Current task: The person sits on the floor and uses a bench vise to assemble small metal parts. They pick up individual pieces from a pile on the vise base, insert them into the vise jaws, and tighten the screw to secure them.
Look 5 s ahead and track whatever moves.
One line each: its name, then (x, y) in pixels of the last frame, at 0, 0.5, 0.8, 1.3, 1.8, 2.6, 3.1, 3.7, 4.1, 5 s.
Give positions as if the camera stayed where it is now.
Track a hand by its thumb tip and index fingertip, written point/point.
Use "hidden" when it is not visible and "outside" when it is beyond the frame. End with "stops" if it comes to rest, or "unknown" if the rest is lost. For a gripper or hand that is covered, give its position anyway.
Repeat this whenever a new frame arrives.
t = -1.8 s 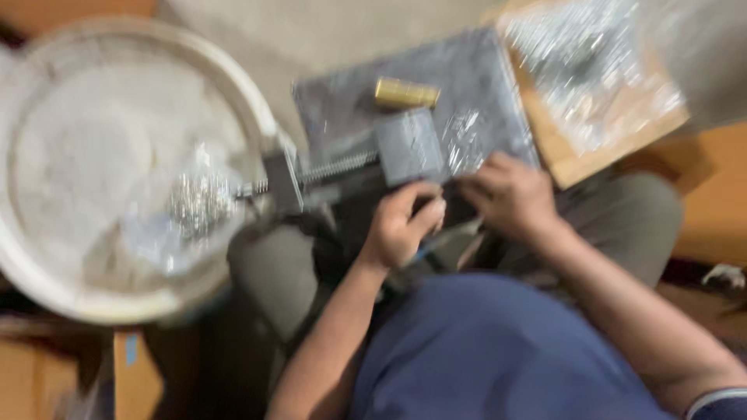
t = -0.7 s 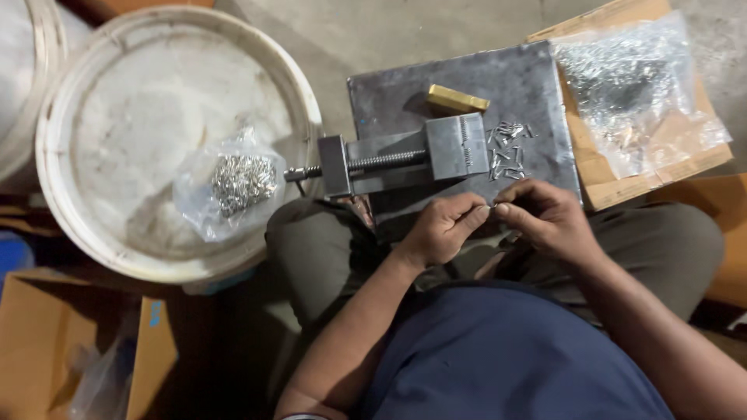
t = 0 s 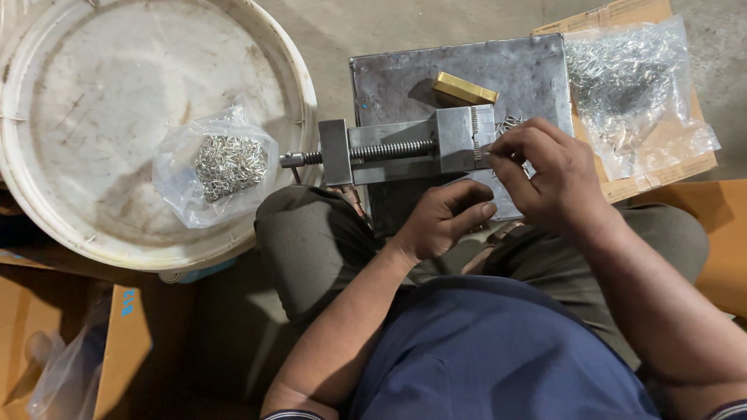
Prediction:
small bunch of metal pins: hidden hidden hidden hidden hidden (505, 171) (508, 165) (496, 193) (496, 195) (483, 202)
left hand: (489, 210)/(493, 207) (493, 210)/(494, 207) (490, 209)/(494, 203) (483, 209)/(487, 200) (479, 209)/(482, 202) (475, 211)/(475, 204) (494, 212)/(489, 199) (516, 218)/(495, 179) (499, 203)/(496, 189) (481, 208)/(479, 219)
right hand: (495, 159)/(499, 150) (488, 157)/(492, 151) (507, 152)/(507, 139) (470, 212)/(482, 157) (529, 175)/(550, 133) (514, 173)/(517, 166) (517, 171)/(520, 167) (507, 189)/(501, 197) (507, 187)/(500, 195) (490, 207)/(485, 200)

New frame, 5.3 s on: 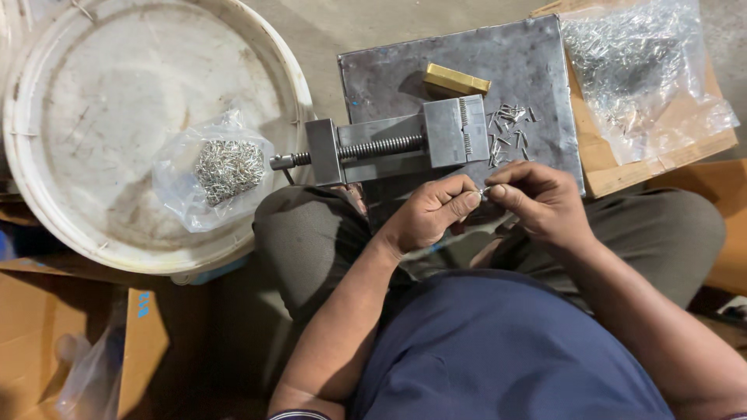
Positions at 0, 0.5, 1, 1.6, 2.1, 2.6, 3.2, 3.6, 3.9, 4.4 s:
small bunch of metal pins: (482, 192) (476, 193) (477, 191) (478, 188) (482, 208) (480, 201) stops
small metal pin: hidden hidden hidden hidden hidden (492, 176) (481, 158) (480, 156) (476, 150) (471, 149)
right hand: (497, 191)/(494, 183) (489, 189)/(492, 184) (482, 156)/(483, 147) (502, 180)/(492, 168) (494, 211)/(495, 210) (503, 182)/(501, 185) (493, 156)/(495, 158) (491, 149)/(493, 157) (490, 147)/(496, 146) (485, 173)/(480, 144)

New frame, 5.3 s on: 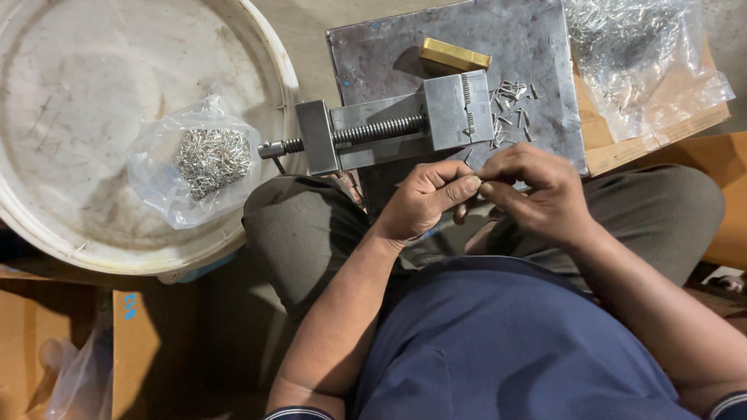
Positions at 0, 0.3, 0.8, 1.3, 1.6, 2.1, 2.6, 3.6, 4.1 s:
left hand: (471, 183)/(475, 195) (476, 187)/(475, 203) (473, 182)/(485, 187) (487, 201)/(495, 202) (484, 189)/(493, 201) (486, 188)/(491, 201) (476, 181)/(482, 199) (477, 150)/(429, 116) (475, 147)/(420, 102)
right hand: (483, 185)/(486, 174) (493, 195)/(494, 190) (494, 169)/(506, 160) (484, 180)/(488, 168) (499, 147)/(505, 140) (484, 135)/(489, 127) (506, 155)/(504, 145) (486, 143)/(493, 133) (479, 147)/(483, 131)

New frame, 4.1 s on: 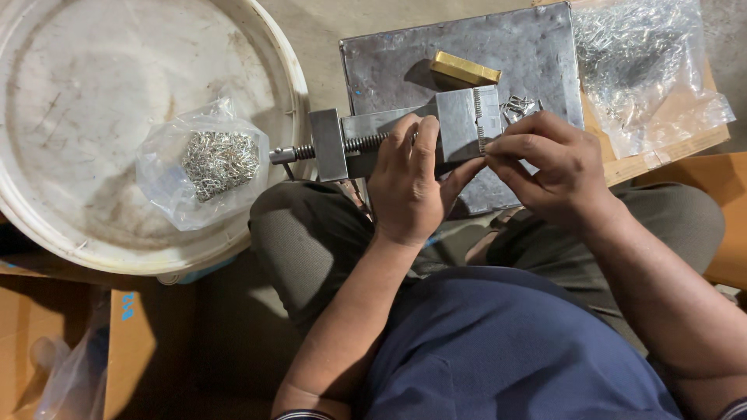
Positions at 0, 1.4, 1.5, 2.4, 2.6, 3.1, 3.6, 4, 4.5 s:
small metal pin: hidden hidden (502, 191) (489, 153) (489, 152) (489, 152) (488, 149) (486, 150) hidden
right hand: (487, 160)/(492, 145) (496, 214)/(493, 207) (510, 198)/(513, 190) (496, 156)/(502, 149) (497, 152)/(504, 147) (497, 151)/(502, 146) (496, 150)/(503, 144) (493, 152)/(497, 145) (522, 160)/(526, 147)

